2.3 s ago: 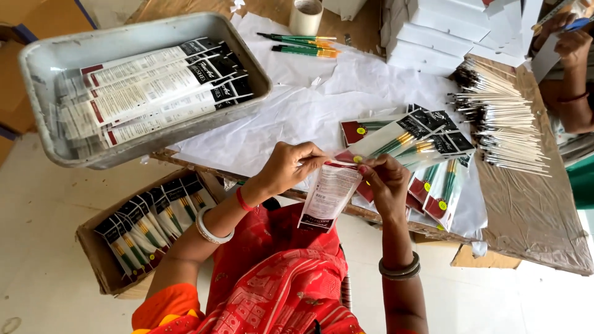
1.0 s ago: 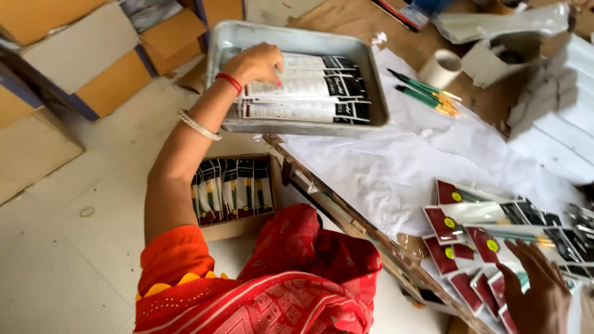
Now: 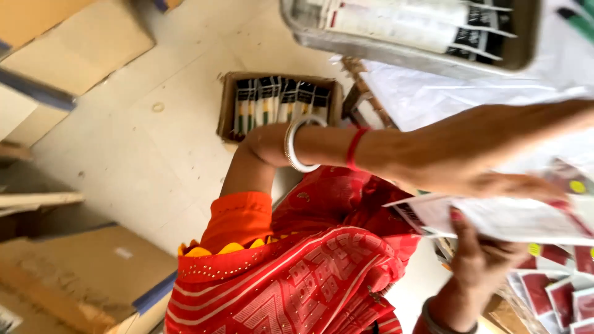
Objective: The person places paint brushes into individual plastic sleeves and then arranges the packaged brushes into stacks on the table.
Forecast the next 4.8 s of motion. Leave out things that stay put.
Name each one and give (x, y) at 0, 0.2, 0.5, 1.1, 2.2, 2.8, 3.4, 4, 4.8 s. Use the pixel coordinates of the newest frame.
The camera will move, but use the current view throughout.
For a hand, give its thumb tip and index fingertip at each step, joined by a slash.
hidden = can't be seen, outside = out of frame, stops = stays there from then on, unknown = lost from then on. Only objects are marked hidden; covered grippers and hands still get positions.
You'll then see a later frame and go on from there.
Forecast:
clear paint brush packet: (492, 218) (498, 225) (555, 257) outside (519, 248) outside outside stops
clear paint brush packet: hidden hidden hidden hidden hidden outside outside (480, 231) (535, 250)
left hand: (521, 176)/(553, 148) (525, 196)/(540, 197) (546, 206)/(572, 203) (518, 223)/(576, 209) (525, 191)/(536, 187) outside outside (524, 194)/(573, 181) (554, 238)/(587, 233)
right hand: (461, 214)/(481, 207) (465, 222)/(507, 202) (587, 226)/outside outside (561, 225)/(571, 216) (585, 292)/outside (561, 297)/(586, 282) (459, 238)/(467, 229) (589, 260)/outside

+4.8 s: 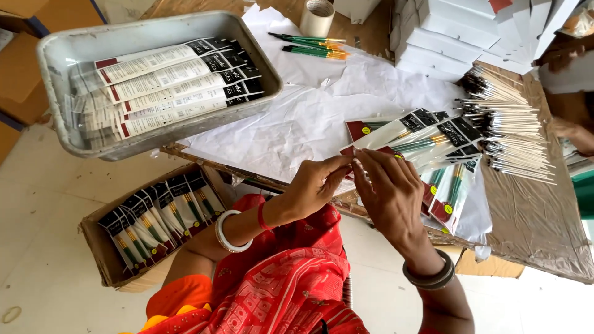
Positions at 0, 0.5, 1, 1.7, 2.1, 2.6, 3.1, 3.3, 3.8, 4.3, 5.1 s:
clear paint brush packet: (345, 184) (342, 203) (322, 189) (324, 187) (436, 163) (419, 151) stops
clear paint brush packet: hidden hidden hidden hidden hidden (165, 63) (237, 83) (316, 210) (328, 190) (349, 189) (329, 196)
left hand: (345, 170)/(354, 157) (340, 188)/(352, 170) (330, 156)/(332, 152) (330, 144)/(331, 139) (232, 81)/(246, 83) (156, 77)/(137, 65) (247, 94)/(252, 94) (318, 163)/(330, 159) (340, 159)/(353, 157) (345, 186)/(354, 178) (332, 163)/(335, 158)
right hand: (358, 170)/(363, 156) (477, 206)/(474, 200) (366, 168)/(369, 165) (365, 154)/(365, 141) (402, 206)/(402, 196) (405, 191)/(405, 175) (325, 197)/(341, 161) (327, 207)/(331, 196) (376, 190)/(388, 178) (370, 168)/(370, 159) (372, 173)/(372, 169)

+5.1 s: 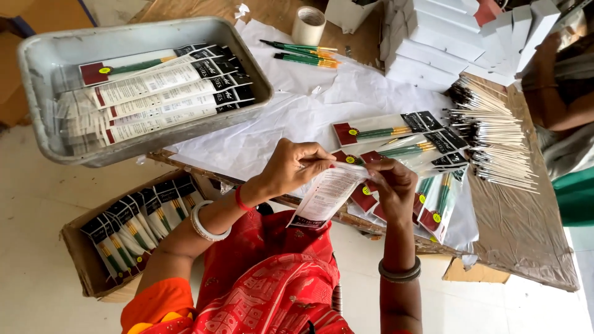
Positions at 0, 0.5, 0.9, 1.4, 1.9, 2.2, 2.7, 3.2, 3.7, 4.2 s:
clear paint brush packet: (327, 195) (321, 200) (362, 202) (435, 153) (425, 159) stops
clear paint brush packet: hidden hidden hidden (171, 74) (178, 59) (270, 106) (329, 199) (336, 192) (340, 213) (327, 198)
left hand: (330, 161)/(333, 156) (329, 159)/(332, 154) (300, 140)/(309, 143) (165, 97)/(142, 77) (147, 39)/(156, 38) (309, 115)/(305, 120) (339, 157)/(346, 140) (345, 168)/(355, 154) (343, 191)/(357, 172) (335, 167)/(339, 161)
right hand: (368, 172)/(369, 168) (360, 167)/(359, 162) (368, 208)/(362, 190) (400, 184)/(395, 168) (347, 194)/(340, 178) (321, 168)/(333, 146) (316, 213)/(316, 204) (357, 173)/(364, 160) (466, 197)/(470, 192) (369, 180)/(370, 175)

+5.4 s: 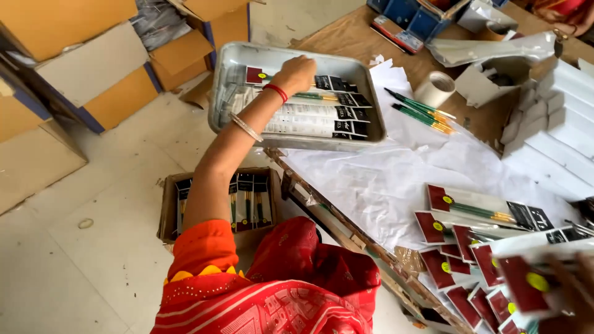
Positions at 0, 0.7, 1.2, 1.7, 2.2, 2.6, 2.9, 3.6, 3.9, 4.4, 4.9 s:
clear paint brush packet: (306, 96) (314, 101) (323, 87) (413, 310) (381, 268) (393, 279) (428, 288) (436, 301) (404, 292) (389, 266) (375, 261)
left hand: (309, 87)/(308, 82) (294, 102)/(290, 94) (312, 85)/(317, 82) (414, 300)/(418, 298) (402, 253)/(398, 245) (415, 253)/(416, 256) (441, 275)/(450, 273) (431, 301)/(448, 295) (416, 277)/(439, 270) (414, 244)/(416, 240) (407, 227)/(411, 225)

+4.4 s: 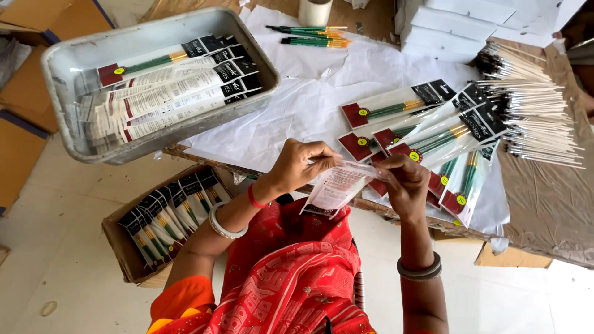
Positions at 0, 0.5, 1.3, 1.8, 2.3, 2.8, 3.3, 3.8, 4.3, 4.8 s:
clear paint brush packet: (445, 139) (445, 139) (445, 139) (472, 113) (478, 99) hidden hidden hidden hidden hidden
clear paint brush packet: (336, 187) (325, 189) (389, 118) (395, 147) (420, 144) (444, 97) (424, 104) (151, 150) (50, 201) hidden
bunch of paint brush packets: (427, 144) (427, 144) (427, 144) (438, 134) (442, 123) (533, 29) (470, 72) (153, 129) (52, 171) (142, 224)
left hand: (338, 159)/(339, 154) (330, 146)/(332, 143) (385, 75)/(363, 80) (418, 128)/(392, 123) (436, 121)/(427, 121) (461, 111)/(469, 76) (423, 137)/(430, 81) (176, 169)/(147, 137) (71, 206)/(30, 190) (175, 244)/(157, 239)
right hand: (377, 168)/(379, 164) (363, 153)/(361, 150) (477, 166)/(479, 150) (482, 152)/(466, 160) (465, 126)/(457, 134) (490, 113)/(495, 97) (431, 130)/(445, 115) (177, 154)/(176, 132) (78, 202)/(85, 172) (235, 228)/(228, 219)

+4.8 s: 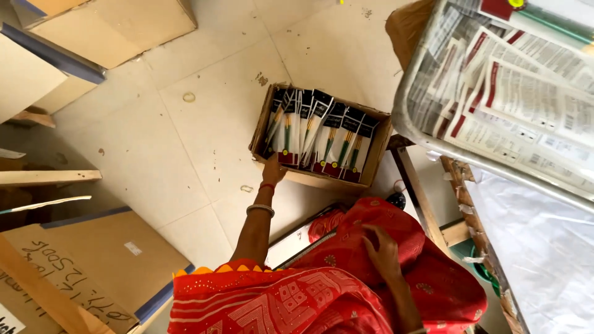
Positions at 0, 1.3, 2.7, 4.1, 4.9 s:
left hand: (288, 174)/(279, 157) outside outside outside outside
right hand: (361, 240)/(363, 227) outside outside outside outside

